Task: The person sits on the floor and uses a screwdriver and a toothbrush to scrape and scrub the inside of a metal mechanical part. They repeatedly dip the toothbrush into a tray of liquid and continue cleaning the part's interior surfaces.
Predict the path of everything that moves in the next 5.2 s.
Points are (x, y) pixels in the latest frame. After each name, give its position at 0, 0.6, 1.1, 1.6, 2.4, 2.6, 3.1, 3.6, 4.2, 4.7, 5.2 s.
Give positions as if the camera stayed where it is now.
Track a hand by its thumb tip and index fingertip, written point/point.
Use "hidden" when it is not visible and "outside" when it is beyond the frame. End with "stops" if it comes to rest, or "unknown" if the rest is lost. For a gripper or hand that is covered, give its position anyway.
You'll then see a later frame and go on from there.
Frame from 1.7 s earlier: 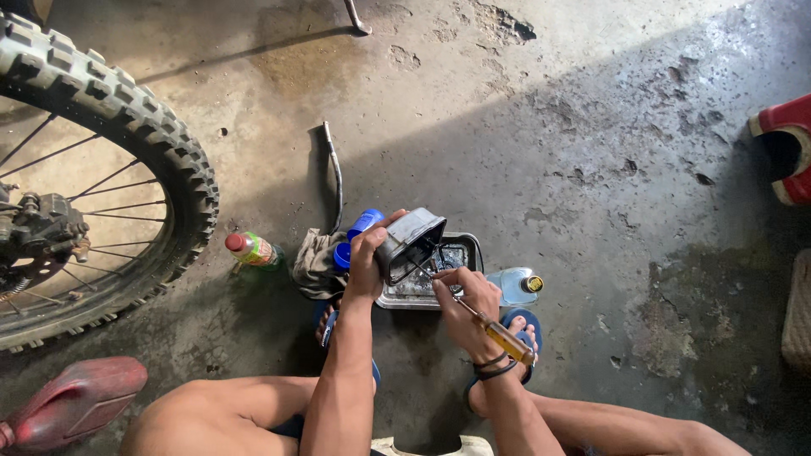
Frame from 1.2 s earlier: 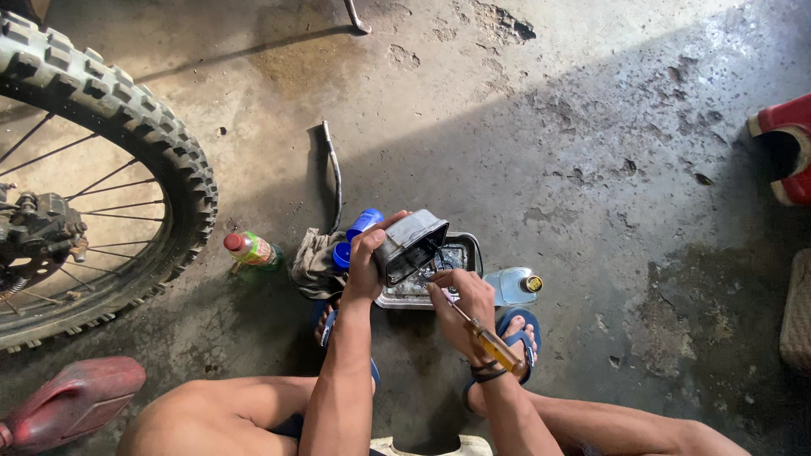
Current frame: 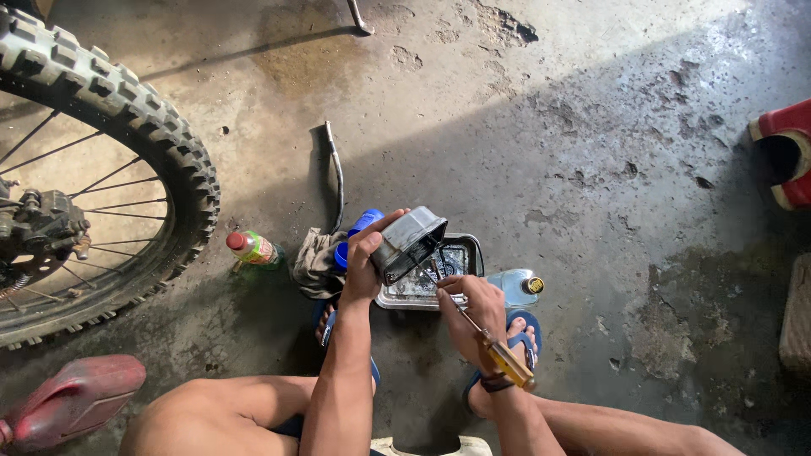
yellow-handled screwdriver: (484, 336) (485, 328) (484, 330) (493, 332) (492, 330) (495, 332) (493, 327) (488, 321) (507, 313) (502, 315) (500, 316)
left hand: (377, 237)/(400, 210) (382, 237)/(404, 211) (378, 236)/(399, 211) (373, 236)/(395, 210) (372, 234)/(393, 209) (370, 234)/(391, 208) (384, 229)/(399, 211) (376, 224)/(390, 206) (376, 229)/(396, 204) (400, 242)/(403, 204) (408, 248)/(410, 204)
right hand: (440, 290)/(441, 300) (434, 294)/(438, 301) (443, 289)/(447, 299) (442, 292)/(446, 301) (449, 291)/(452, 299) (438, 299)/(443, 305) (444, 293)/(448, 301) (448, 288)/(452, 296) (458, 286)/(460, 292) stops

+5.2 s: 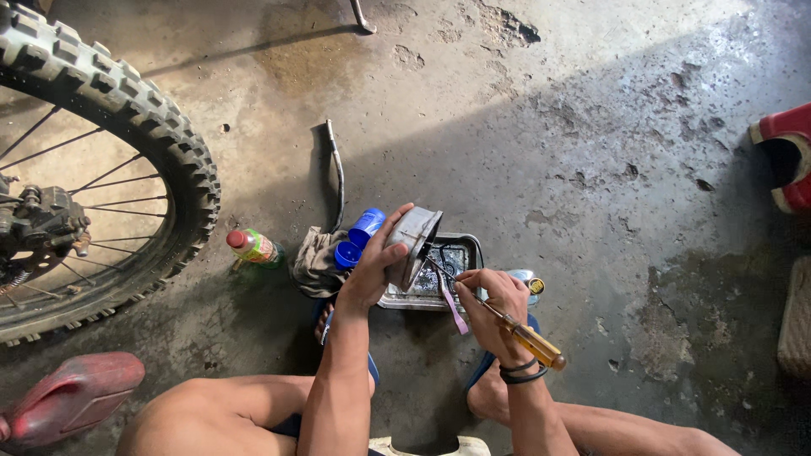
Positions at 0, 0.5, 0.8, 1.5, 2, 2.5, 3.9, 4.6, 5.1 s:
left hand: (410, 247)/(411, 204) (408, 245)/(415, 204) (408, 247)/(418, 205) (401, 248)/(417, 207) (401, 250)/(419, 210) (392, 247)/(416, 206) (387, 252)/(415, 210) stops

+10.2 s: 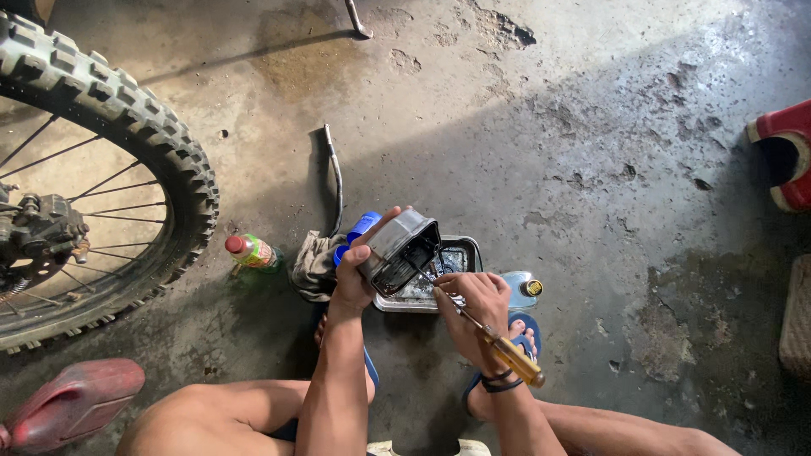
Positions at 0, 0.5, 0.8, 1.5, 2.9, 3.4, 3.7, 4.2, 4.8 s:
gray metal engine cover: (399, 252) (399, 248) (399, 247) (390, 238) (390, 287) (382, 287) (376, 291) (353, 294) (352, 270)
yellow-handled screwdriver: (485, 333) (499, 334) (500, 329) (517, 327) (415, 333) stops
pink toothbrush: (449, 304) (449, 304) (449, 304) (449, 304) (441, 289) (461, 291) (421, 269) (376, 258) (384, 241)
left hand: (364, 253)/(397, 207) (369, 250)/(394, 205) (372, 250)/(394, 205) (369, 240)/(383, 199) (365, 264)/(365, 259) (354, 278)/(371, 271) (348, 280)/(364, 275) (321, 290)/(342, 279) (318, 266)/(337, 256)
right hand: (435, 291)/(440, 298) (436, 297)/(442, 306) (451, 288)/(456, 296) (461, 283)/(461, 290) (447, 317)/(454, 305) (457, 303)/(465, 298) (426, 288)/(428, 277) (376, 269)/(382, 266) (391, 257)/(389, 250)

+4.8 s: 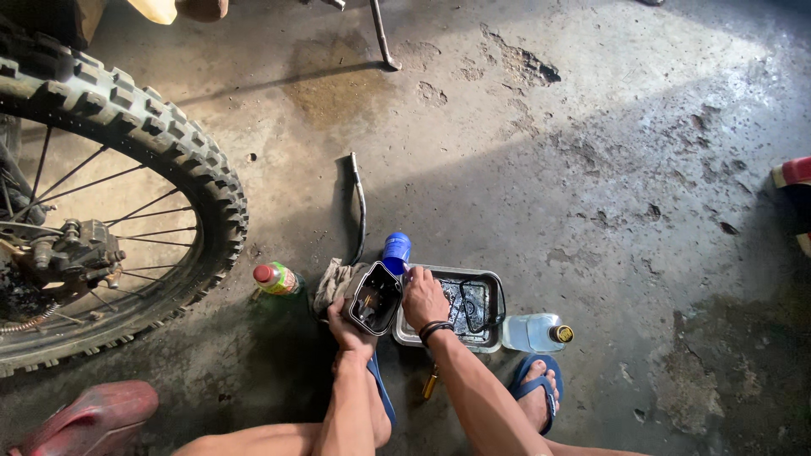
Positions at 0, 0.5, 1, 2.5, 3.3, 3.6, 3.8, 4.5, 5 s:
gray metal engine cover: (374, 299) (380, 302) (397, 291) (459, 295) (464, 296) (461, 295) stops
pink toothbrush: (407, 271) (409, 276) (435, 269) (490, 327) (474, 343) (484, 339) (485, 331) (473, 346) (493, 323)
left hand: (340, 294)/(358, 283) (346, 292)/(363, 283) (364, 283)/(379, 272) (439, 288)/(461, 262) (445, 289)/(468, 264) (443, 287)/(464, 263) stops
right hand: (412, 288)/(411, 280) (413, 287)/(412, 281) (436, 283)/(438, 276) (506, 365)/(506, 341) (491, 374)/(486, 351) (497, 369)/(493, 344) (505, 360)/(501, 342) (491, 371)/(483, 351) (510, 352)/(507, 331)

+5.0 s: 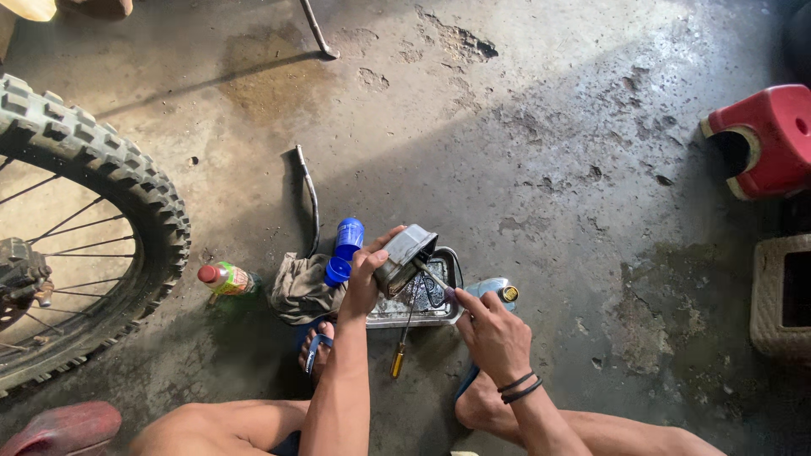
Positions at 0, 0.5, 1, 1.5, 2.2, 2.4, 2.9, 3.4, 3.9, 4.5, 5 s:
gray metal engine cover: (404, 260) (404, 258) (398, 256) (404, 260) (401, 259) (397, 257) (393, 255) (390, 256) stops
pink toothbrush: (444, 286) (420, 310) (429, 295) (434, 284) (423, 292) (421, 291) (405, 307) (412, 297) (402, 312) stops
left hand: (384, 255)/(405, 231) (383, 254)/(403, 230) (380, 247)/(397, 227) (385, 249)/(403, 231) (378, 252)/(397, 230) (376, 251)/(391, 228) (369, 251)/(386, 226) (364, 253)/(382, 226) (354, 255)/(375, 228) (355, 255)/(378, 228) (349, 254)/(371, 226)
right hand: (463, 312)/(459, 293) (442, 338)/(432, 314) (448, 321)/(441, 301) (453, 310)/(446, 291) (437, 319)/(433, 294) (435, 322)/(432, 297) (426, 333)/(418, 307) (436, 325)/(426, 301) (431, 331)/(411, 317) (426, 337)/(414, 315) (429, 329)/(409, 313)

